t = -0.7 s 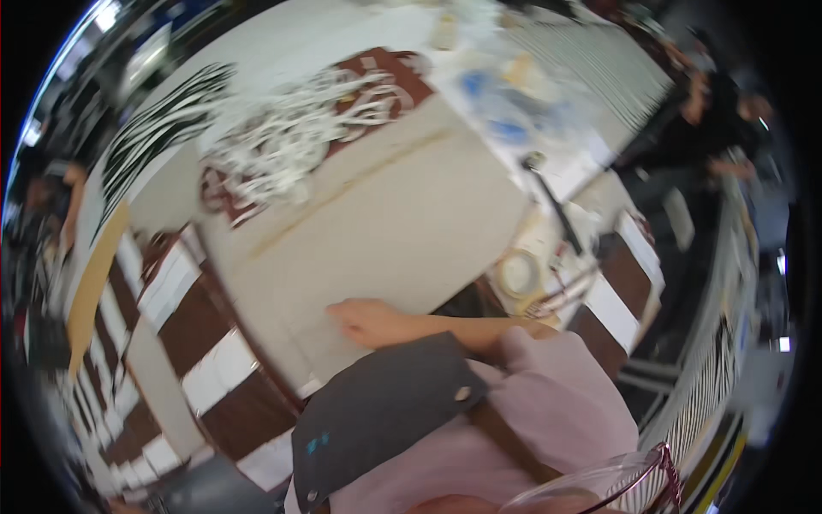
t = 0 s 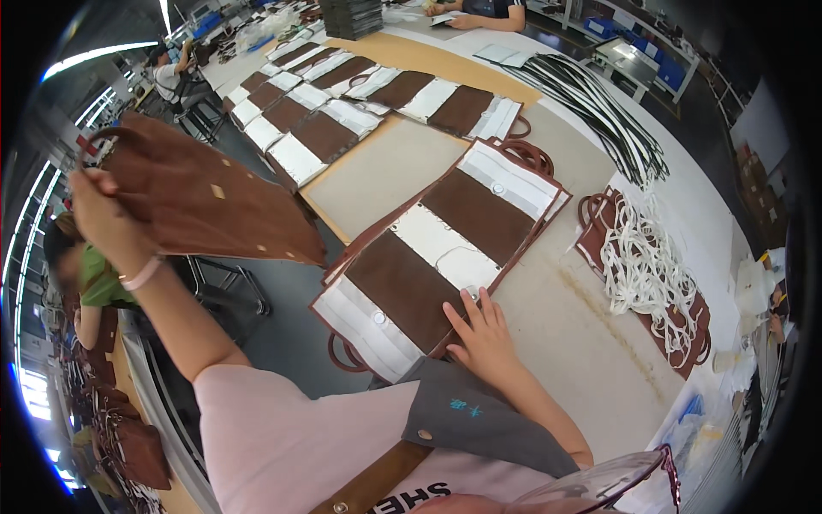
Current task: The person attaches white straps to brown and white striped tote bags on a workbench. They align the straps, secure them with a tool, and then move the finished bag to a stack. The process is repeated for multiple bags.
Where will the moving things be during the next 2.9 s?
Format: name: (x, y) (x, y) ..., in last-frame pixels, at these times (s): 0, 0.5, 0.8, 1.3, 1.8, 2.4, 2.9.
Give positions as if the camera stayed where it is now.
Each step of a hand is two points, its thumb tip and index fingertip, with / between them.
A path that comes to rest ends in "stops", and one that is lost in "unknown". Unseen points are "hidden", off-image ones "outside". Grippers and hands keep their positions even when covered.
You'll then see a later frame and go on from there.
brown and white striped tote bag: (212, 199) (271, 148) (485, 364) (490, 366) (559, 400) (535, 391) (531, 392)
stack of brown and white striped tote bags: (443, 251) (443, 251) (443, 251) (443, 251) (446, 253) (402, 216) (424, 222)
left hand: (81, 169)/(105, 173) (687, 86)/(670, 92) (645, 429)/(663, 420) (304, 265)/(294, 255) (311, 310)/(342, 307) (290, 251)/(298, 241) (449, 280)/(451, 271)
right hand: (454, 346)/(452, 305) (580, 338)/(600, 308) (648, 416)/(634, 379) (636, 462)/(633, 418) (643, 466)/(656, 450) (632, 465)/(641, 451) (640, 457)/(643, 445)

